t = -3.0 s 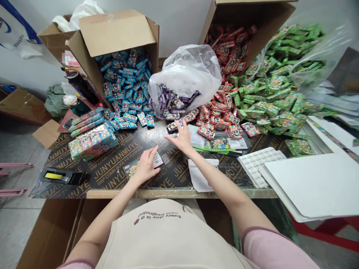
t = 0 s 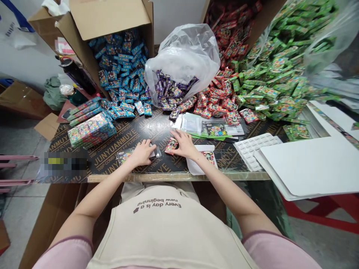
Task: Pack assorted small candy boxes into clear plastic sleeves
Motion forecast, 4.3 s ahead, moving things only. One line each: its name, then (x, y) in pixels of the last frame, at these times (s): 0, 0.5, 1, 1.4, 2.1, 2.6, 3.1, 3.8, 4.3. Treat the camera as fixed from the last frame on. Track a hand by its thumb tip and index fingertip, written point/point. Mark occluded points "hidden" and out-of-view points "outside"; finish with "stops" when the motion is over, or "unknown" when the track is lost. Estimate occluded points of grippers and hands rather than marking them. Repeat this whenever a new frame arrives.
clear plastic sleeve with printed label: (139, 155) (143, 155) (148, 153) (146, 157) (148, 156) (147, 156) (146, 158) (145, 157) (162, 152)
red candy box: (172, 146) (165, 153) hidden hidden hidden hidden hidden hidden hidden
green candy box: hidden hidden hidden hidden (255, 93) (205, 117) (168, 146) (166, 155) hidden
left hand: (149, 160)/(156, 149) (153, 162)/(156, 137) (159, 158)/(162, 136) (156, 160)/(163, 144) (156, 160)/(163, 146) (160, 161)/(163, 145) (168, 145)/(167, 148) (151, 166)/(152, 141) (150, 138)/(156, 140)
right hand: (169, 150)/(170, 132) (166, 160)/(160, 144) (180, 141)/(180, 131) (253, 108)/(277, 107) (252, 95)/(270, 83) (200, 117)/(201, 116) (166, 160)/(167, 135) (167, 166)/(163, 144) (165, 127)/(167, 128)

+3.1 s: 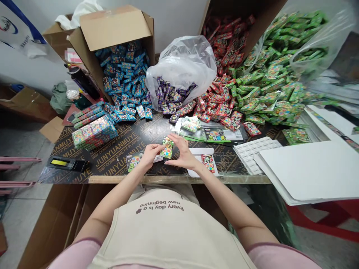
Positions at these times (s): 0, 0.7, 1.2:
clear plastic sleeve with printed label: (145, 159) (146, 158) (161, 153)
green candy box: (167, 147) (166, 157) hidden
left hand: (167, 146)/(166, 150) (151, 168)/(152, 143) (150, 139)/(156, 142)
right hand: (165, 162)/(166, 137) (166, 168)/(163, 146) (164, 130)/(166, 130)

